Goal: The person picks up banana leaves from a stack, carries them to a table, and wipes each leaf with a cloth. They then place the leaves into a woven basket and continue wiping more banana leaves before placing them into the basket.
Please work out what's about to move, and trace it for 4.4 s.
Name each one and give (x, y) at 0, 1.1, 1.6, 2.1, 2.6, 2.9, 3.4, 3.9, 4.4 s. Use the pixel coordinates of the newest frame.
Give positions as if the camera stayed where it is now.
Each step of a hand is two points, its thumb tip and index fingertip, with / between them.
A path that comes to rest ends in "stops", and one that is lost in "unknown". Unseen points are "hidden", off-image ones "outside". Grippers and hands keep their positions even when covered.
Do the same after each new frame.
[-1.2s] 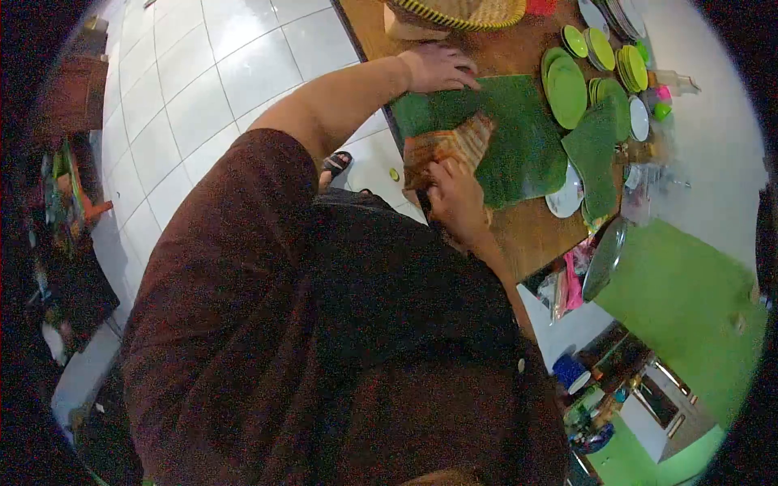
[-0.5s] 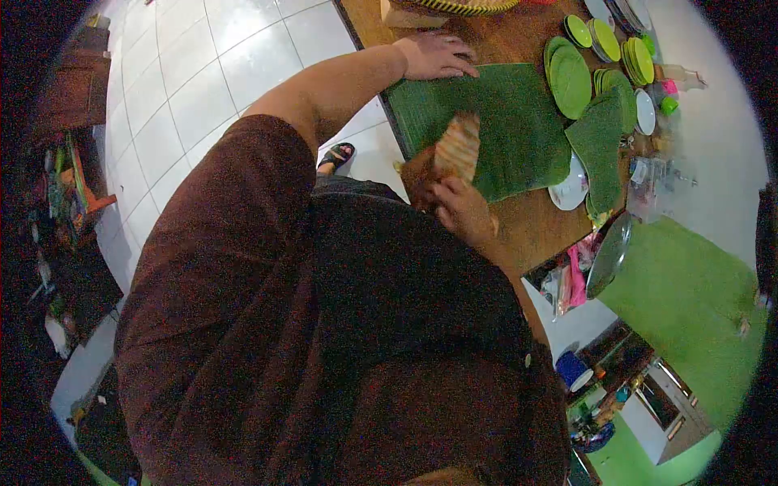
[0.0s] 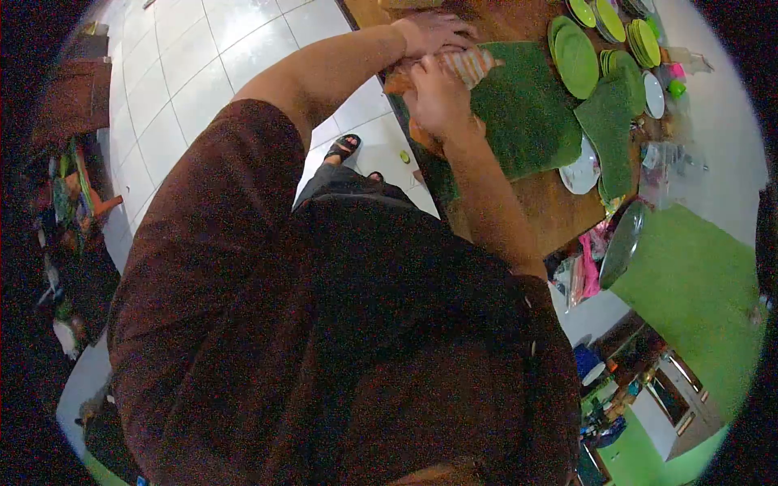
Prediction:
orange striped cloth: (439, 85) (475, 188) (458, 120) (461, 99) (524, 188) (478, 119) (470, 119) (534, 219) (554, 232)
large rectangular banana leaf: (496, 112) (496, 112) (496, 112) (496, 112) (496, 112) (496, 112) (496, 112) (496, 112) (517, 128)
left hand: (459, 52)/(475, 50) (468, 54)/(481, 54) (465, 54)/(479, 53) (465, 52)/(479, 51) (463, 51)/(478, 48) (465, 53)/(479, 51) (464, 53)/(478, 50) (464, 51)/(478, 48) (471, 64)/(491, 49)
right hand: (416, 95)/(417, 79) (480, 212)/(470, 190) (443, 138)/(437, 120) (446, 104)/(451, 89) (502, 179)/(515, 168) (457, 139)/(456, 124) (441, 143)/(439, 122) (513, 206)/(525, 195) (549, 153)/(559, 159)

